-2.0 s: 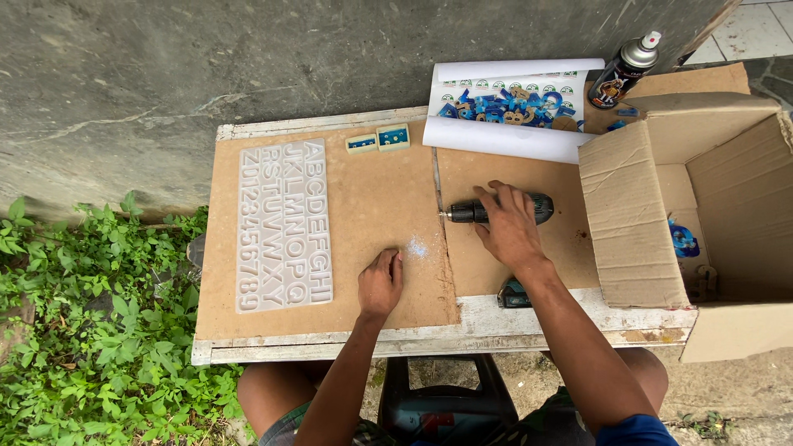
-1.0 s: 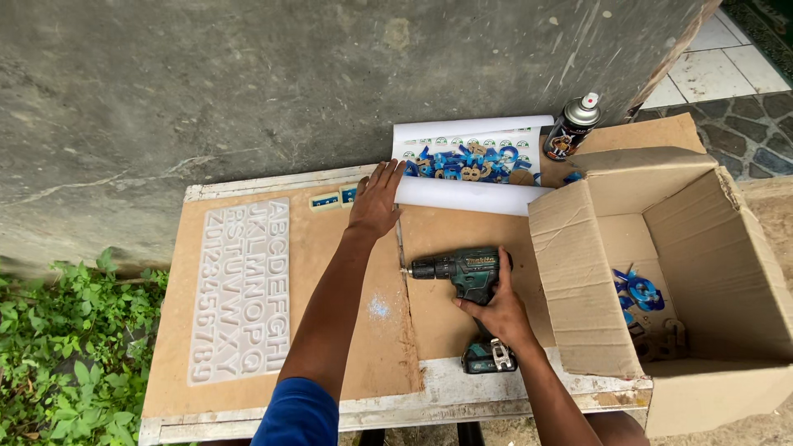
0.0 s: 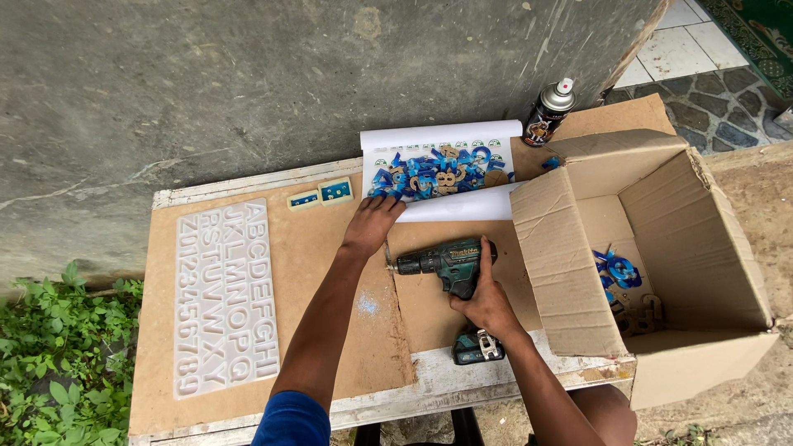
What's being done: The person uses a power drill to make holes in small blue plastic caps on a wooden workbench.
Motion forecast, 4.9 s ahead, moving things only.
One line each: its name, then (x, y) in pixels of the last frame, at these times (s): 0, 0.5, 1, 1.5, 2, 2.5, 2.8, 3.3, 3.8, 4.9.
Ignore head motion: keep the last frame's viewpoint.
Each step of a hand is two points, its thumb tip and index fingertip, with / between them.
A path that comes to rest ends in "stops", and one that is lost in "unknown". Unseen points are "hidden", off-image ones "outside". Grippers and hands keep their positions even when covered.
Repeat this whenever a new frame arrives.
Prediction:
green cordless drill: (457, 266) (458, 293) (463, 270) (459, 281) (454, 265) (443, 265) (440, 261) (440, 261) (445, 268) (431, 264)
curled white paper holding letters: (440, 173) (426, 200) (413, 216) (412, 203) (403, 190) (400, 185) (402, 186) (402, 188) (403, 193) (401, 185)
narrow cream and blue domino mold: (304, 199) (304, 199) (284, 205) stops
wide cream and blue domino mold: (336, 191) (336, 191) (314, 213) stops
left hand: (389, 215)/(400, 207) (376, 238)/(386, 232) (365, 262)/(380, 249) (366, 249)/(375, 233) (354, 246)/(368, 219) (347, 225)/(342, 204) (362, 226)/(360, 211) (367, 238)/(362, 213) (371, 257)/(375, 233) (375, 241)/(380, 202)
right hand: (448, 298)/(481, 238) (458, 328)/(476, 254) (456, 313)/(498, 241) (450, 317)/(495, 246) (452, 299)/(484, 229) (436, 297)/(467, 232) (430, 293)/(464, 229) (426, 294)/(466, 230) (439, 303)/(472, 233) (425, 295)/(453, 233)

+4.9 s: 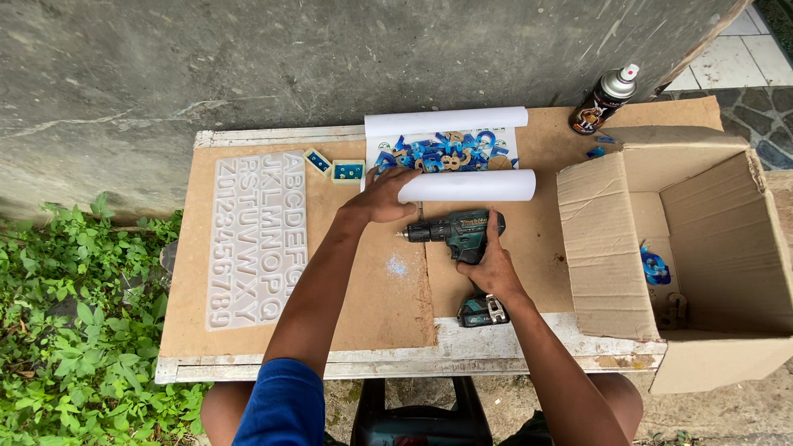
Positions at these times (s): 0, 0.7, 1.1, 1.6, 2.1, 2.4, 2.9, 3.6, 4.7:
green cordless drill: (466, 235) (467, 231) (465, 230) (465, 233) (468, 230) (465, 232) (474, 235) (485, 236) (470, 251)
small blue plastic letter: hidden hidden (439, 158) (405, 225) (376, 253) (369, 252) (369, 249) (379, 248) (385, 243)
left hand: (411, 207)/(421, 170) (429, 164)/(435, 149) (451, 168)/(453, 152) (412, 231)/(409, 224) (374, 251)/(376, 243) (363, 246)/(369, 240) (362, 239)/(368, 243) (371, 240)/(374, 244) (375, 235)/(382, 236)
right hand: (456, 265)/(492, 208) (456, 262)/(490, 205) (452, 260)/(488, 200) (450, 261)/(487, 201) (461, 241)/(507, 221) (457, 238)/(474, 243) (461, 255)/(467, 258) (484, 254)/(459, 249) (468, 269)/(449, 265)

